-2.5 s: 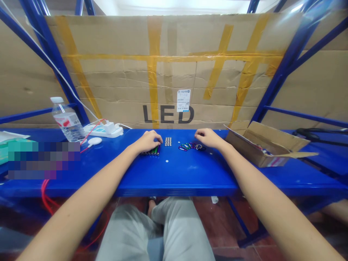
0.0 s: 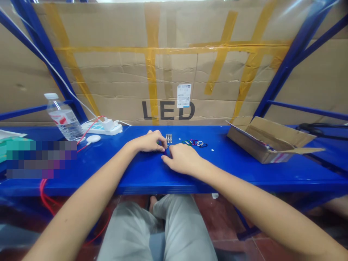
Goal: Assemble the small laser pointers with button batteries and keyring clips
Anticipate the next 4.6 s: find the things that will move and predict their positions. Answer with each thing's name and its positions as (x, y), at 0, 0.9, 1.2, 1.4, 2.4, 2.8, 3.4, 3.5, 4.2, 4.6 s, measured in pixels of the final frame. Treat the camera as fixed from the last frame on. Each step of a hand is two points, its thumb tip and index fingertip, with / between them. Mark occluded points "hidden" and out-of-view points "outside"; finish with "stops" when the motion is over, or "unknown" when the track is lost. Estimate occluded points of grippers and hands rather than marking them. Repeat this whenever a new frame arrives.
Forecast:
purple laser pointer: hidden (187, 118) (181, 125) (183, 124) (181, 132) (181, 133) (182, 134) stops
left hand: (164, 150)/(165, 150) (162, 143)/(171, 145) (160, 142)/(170, 144) (159, 142)/(169, 145) (162, 142)/(163, 145) (163, 144)/(163, 145) (167, 135)/(168, 137) (173, 132)/(174, 132) (180, 136)/(181, 137) (179, 138)/(179, 138)
right hand: (164, 155)/(170, 156) (186, 124)/(188, 124) (181, 129)/(178, 125) (183, 129)/(181, 126) (179, 140)/(179, 136) (179, 140)/(179, 136) (184, 140)/(177, 138) (185, 140)/(177, 138) (181, 141)/(179, 141) (181, 141)/(178, 141)

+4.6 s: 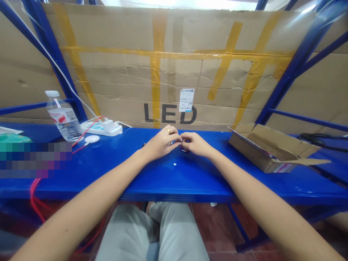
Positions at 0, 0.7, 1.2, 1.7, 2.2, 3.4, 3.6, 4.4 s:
left hand: (181, 142)/(181, 142) (164, 145)/(166, 148) (165, 148)/(164, 150) (178, 139)/(178, 140) (179, 141)/(181, 142) (165, 147)/(168, 150) (166, 145)/(167, 147) (178, 141)/(178, 138)

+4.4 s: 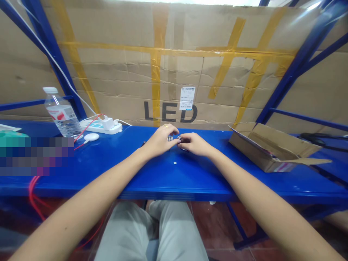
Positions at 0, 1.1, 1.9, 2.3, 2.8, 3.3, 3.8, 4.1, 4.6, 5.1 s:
purple laser pointer: (182, 139) (171, 133) (174, 137) (175, 140) (178, 139) (176, 139) (176, 140) (177, 137) (170, 134) (169, 132)
purple keyring clip: hidden hidden hidden hidden hidden hidden hidden hidden (180, 151) (180, 140)
small laser pointer end cap: hidden (181, 132) (178, 137) (180, 140) (181, 140) (180, 140) (180, 141) (180, 138) (174, 133) (174, 132)
left hand: (178, 139)/(178, 137) (175, 135)/(174, 133) (175, 135)/(176, 138) (177, 139)/(177, 141) (178, 140)/(178, 144) (178, 139)/(177, 141) (178, 140)/(177, 143) (176, 137)/(178, 139) (171, 134)/(173, 133) (171, 134)/(174, 133)
right hand: (179, 145)/(178, 146) (181, 132)/(182, 132) (180, 139)/(179, 141) (181, 141)/(183, 146) (180, 141)/(184, 146) (182, 140)/(181, 145) (179, 142)/(185, 146) (180, 140)/(181, 142) (182, 150)/(181, 152) (179, 137)/(180, 140)

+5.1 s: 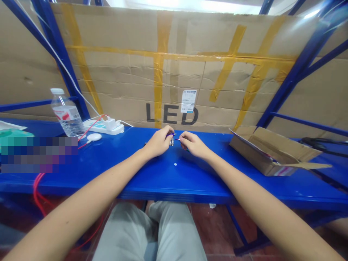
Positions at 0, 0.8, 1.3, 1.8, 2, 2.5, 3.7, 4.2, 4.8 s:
purple laser pointer: (171, 134) (174, 138) (177, 139) (177, 139) (177, 139) (176, 134) (179, 140) stops
small laser pointer end cap: (175, 133) (179, 138) hidden hidden hidden (183, 136) hidden hidden hidden
left hand: (172, 135)/(175, 135) (177, 141)/(177, 143) (178, 140)/(179, 139) (178, 141)/(177, 142) (177, 141)/(175, 142) (171, 134)/(172, 132) (159, 115)/(174, 122) stops
right hand: (180, 139)/(181, 142) (178, 138)/(184, 139) (180, 138)/(183, 140) (181, 138)/(183, 141) (181, 138)/(182, 141) (182, 133)/(182, 135) (180, 142)/(181, 142) stops

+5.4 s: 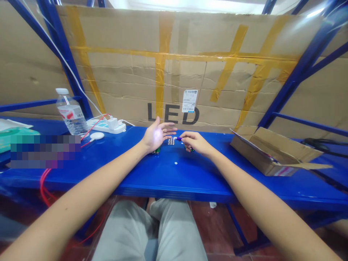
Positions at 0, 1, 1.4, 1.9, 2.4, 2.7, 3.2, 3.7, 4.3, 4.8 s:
purple laser pointer: (180, 139) (183, 138) (185, 135) (176, 136) (169, 127) (168, 132) stops
left hand: (159, 114)/(175, 124) (159, 114)/(175, 124) (167, 120)/(175, 128) (174, 137)/(174, 136) (167, 131)/(168, 131) (166, 135)/(167, 136) (166, 135)/(168, 136) (160, 134)/(161, 134) (160, 143)/(161, 143) (164, 144)/(163, 144)
right hand: (180, 140)/(181, 140) (183, 138)/(183, 140) (184, 136)/(183, 137) (181, 140)/(178, 136) (180, 133)/(179, 131) (179, 135)/(177, 136) (179, 136)/(177, 137) (183, 132)/(180, 132) (157, 148)/(165, 151) (168, 153)/(172, 153)

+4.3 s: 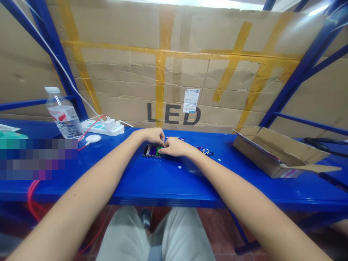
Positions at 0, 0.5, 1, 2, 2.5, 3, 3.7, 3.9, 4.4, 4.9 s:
green laser pointer: (159, 150) hidden hidden (180, 133) (180, 131) (181, 133) (182, 131) stops
left hand: (161, 146)/(162, 146) (165, 147)/(164, 147) (169, 143)/(173, 146) (171, 148)/(169, 149) (168, 149)/(169, 148) (166, 149)/(170, 149) (178, 134)/(179, 134) (178, 134)/(178, 133) (178, 134)/(179, 132) (173, 134)/(176, 135)
right hand: (159, 152)/(167, 154) (170, 157)/(174, 156) (182, 144)/(187, 145) (181, 138)/(183, 137) (182, 135)/(184, 134) (184, 140)/(179, 138) (183, 136)/(180, 135) stops

